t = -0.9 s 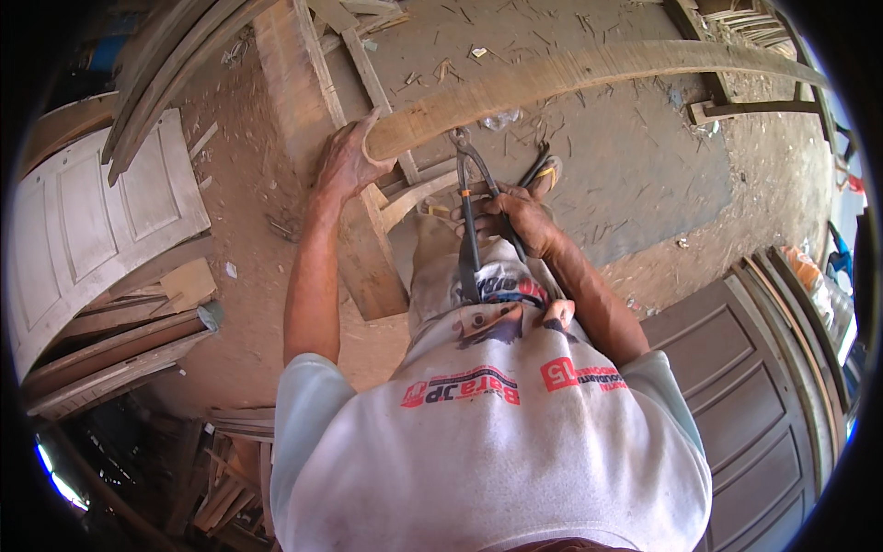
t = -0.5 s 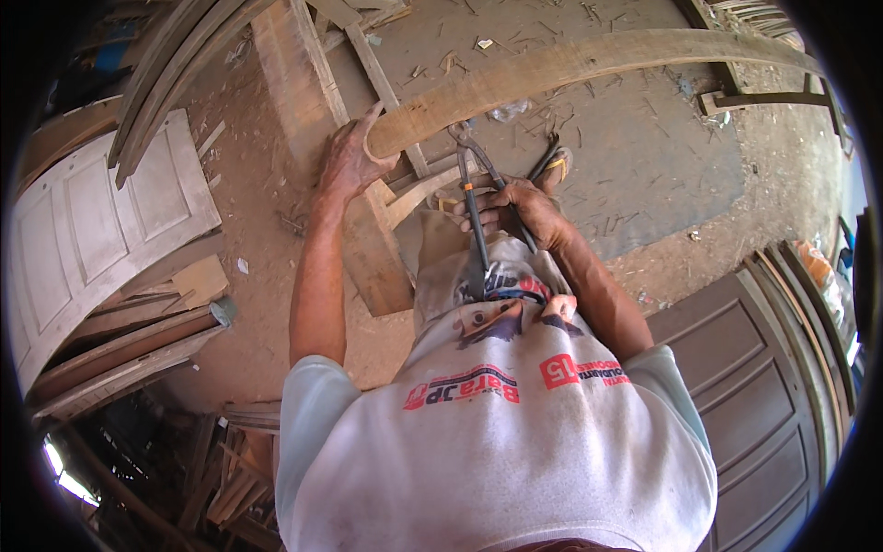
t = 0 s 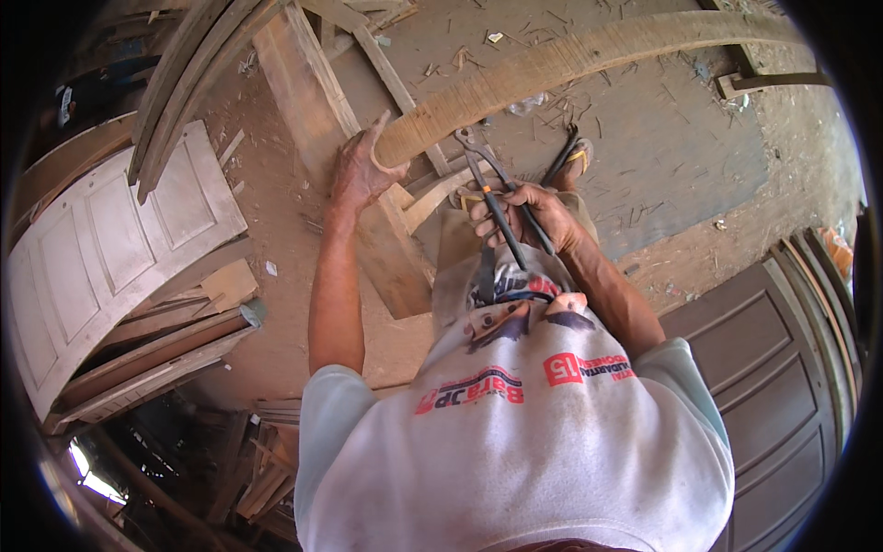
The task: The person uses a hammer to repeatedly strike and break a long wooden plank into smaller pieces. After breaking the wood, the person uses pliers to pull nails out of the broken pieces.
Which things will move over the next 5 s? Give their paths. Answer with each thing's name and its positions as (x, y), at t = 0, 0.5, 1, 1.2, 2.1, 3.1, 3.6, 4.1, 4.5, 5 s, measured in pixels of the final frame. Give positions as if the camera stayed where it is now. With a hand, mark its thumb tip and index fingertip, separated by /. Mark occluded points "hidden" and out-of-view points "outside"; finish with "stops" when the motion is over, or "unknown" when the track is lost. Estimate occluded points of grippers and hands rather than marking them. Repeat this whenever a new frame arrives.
long wooden plank: (586, 51) (580, 54) (580, 55) (581, 55) (582, 57) (558, 71) (568, 76) (568, 74) (567, 65) (564, 57)
long-handled metal pliers: (493, 186) (489, 184) (485, 190) (477, 193) (525, 174) (537, 128) (554, 129) (552, 129) (534, 123) (514, 117)
left hand: (404, 165)/(385, 112) (400, 168)/(385, 114) (401, 169)/(383, 115) (402, 169)/(385, 115) (402, 165)/(387, 116) (447, 156)/(413, 106) (452, 154)/(422, 113) (449, 153)/(420, 113) (441, 150)/(410, 106) (438, 146)/(404, 103)
right hand: (509, 194)/(475, 198) (499, 185)/(482, 201) (490, 189)/(477, 201) (478, 199)/(465, 203) (517, 170)/(528, 186) (537, 132)/(532, 152) (551, 130)/(547, 147) (548, 130)/(542, 147) (529, 120)/(530, 145) (506, 115)/(515, 141)

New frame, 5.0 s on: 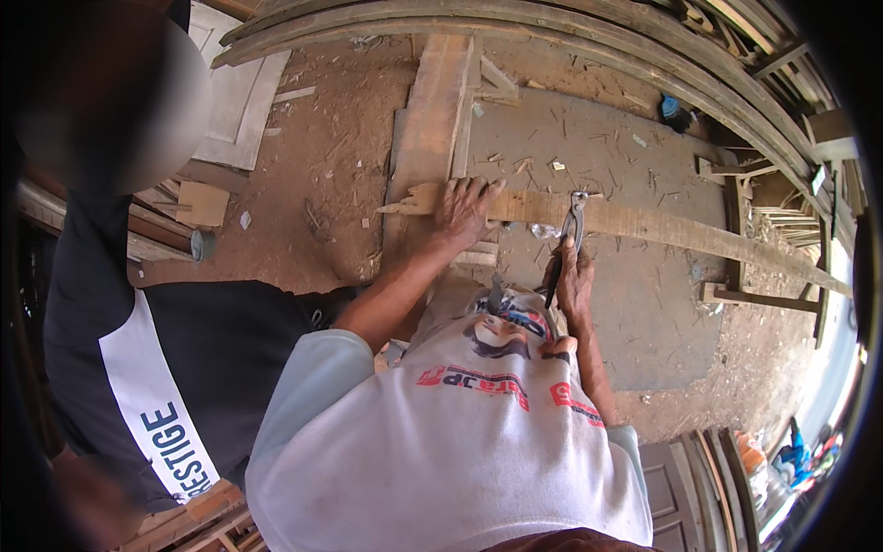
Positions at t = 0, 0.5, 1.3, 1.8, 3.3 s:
long wooden plank: (621, 221) (637, 215) (685, 231) (688, 222) (641, 218)
long-handled metal pliers: (568, 240) (566, 233) (565, 229) (566, 215) (571, 240)
left hand: (496, 225)/(500, 180) (490, 216)/(499, 172) (480, 216)/(499, 177) (493, 207)/(496, 177) (447, 218)/(446, 171)
right hand: (567, 237)/(556, 256) (567, 228)/(561, 252) (561, 235)/(557, 255) (565, 220)/(553, 237) (567, 239)/(561, 259)

